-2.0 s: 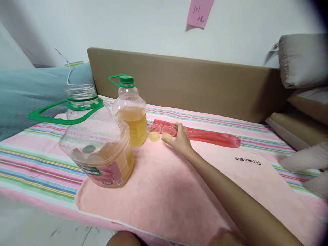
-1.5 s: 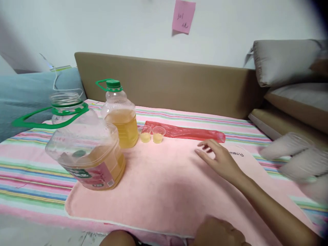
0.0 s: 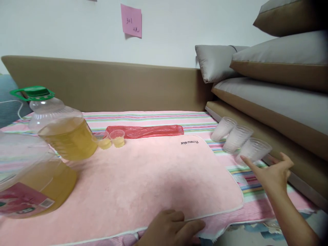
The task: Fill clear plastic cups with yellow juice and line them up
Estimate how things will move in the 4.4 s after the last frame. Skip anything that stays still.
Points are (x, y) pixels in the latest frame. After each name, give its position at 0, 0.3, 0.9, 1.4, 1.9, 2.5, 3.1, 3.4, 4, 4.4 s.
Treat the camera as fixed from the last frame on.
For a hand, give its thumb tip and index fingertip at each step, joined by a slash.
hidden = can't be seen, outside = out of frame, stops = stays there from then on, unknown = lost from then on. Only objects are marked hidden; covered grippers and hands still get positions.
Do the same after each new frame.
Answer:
stack of clear plastic cups: (253, 151) (253, 151) (254, 151) (262, 145) (173, 148) (162, 158) (159, 161) (159, 162) (158, 162) (170, 153)
single clear plastic cup: hidden hidden hidden hidden hidden hidden hidden hidden (153, 160) (136, 151)
left hand: (201, 243)/(202, 225) outside/(202, 227) outside/(202, 231) (202, 245)/(200, 221) (151, 157)/(141, 138) (157, 172)/(146, 149) (158, 172)/(145, 152) (157, 169)/(142, 155) (156, 168)/(142, 158) (133, 159)/(111, 154)
right hand: (239, 156)/(276, 153) (239, 159)/(271, 154) (239, 159)/(272, 155) (238, 157)/(283, 149) (173, 161)/(189, 141) (167, 168)/(170, 157) (165, 170)/(168, 160) (164, 170)/(166, 162) (164, 169)/(165, 163) (172, 161)/(175, 153)

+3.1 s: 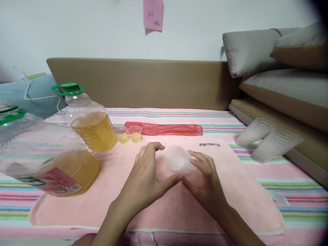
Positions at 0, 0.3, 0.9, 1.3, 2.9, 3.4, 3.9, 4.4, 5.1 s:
stack of clear plastic cups: (178, 161) (178, 162) (177, 162) (190, 153) hidden (301, 165) (302, 166) (297, 166) (297, 166)
single clear plastic cup: hidden hidden (172, 159) (157, 148) (176, 177) stops
left hand: (178, 173)/(164, 150) (177, 170)/(161, 153) (176, 168)/(160, 156) (153, 157)/(132, 149) (177, 184)/(172, 171) (177, 184)/(171, 171) (177, 184)/(171, 171) (176, 186)/(171, 172) (164, 180)/(161, 169)
right hand: (184, 172)/(190, 162) (184, 172)/(188, 163) (184, 170)/(186, 164) (192, 163)/(198, 154) unknown

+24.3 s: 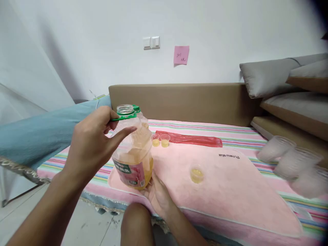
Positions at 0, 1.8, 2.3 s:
open juice bottle with pink label: (132, 152) (123, 146) (123, 146)
single clear plastic cup: (197, 174) (198, 168) (198, 168)
right hand: (153, 169)/(143, 168) (202, 177)/(208, 165) (201, 177)/(204, 167)

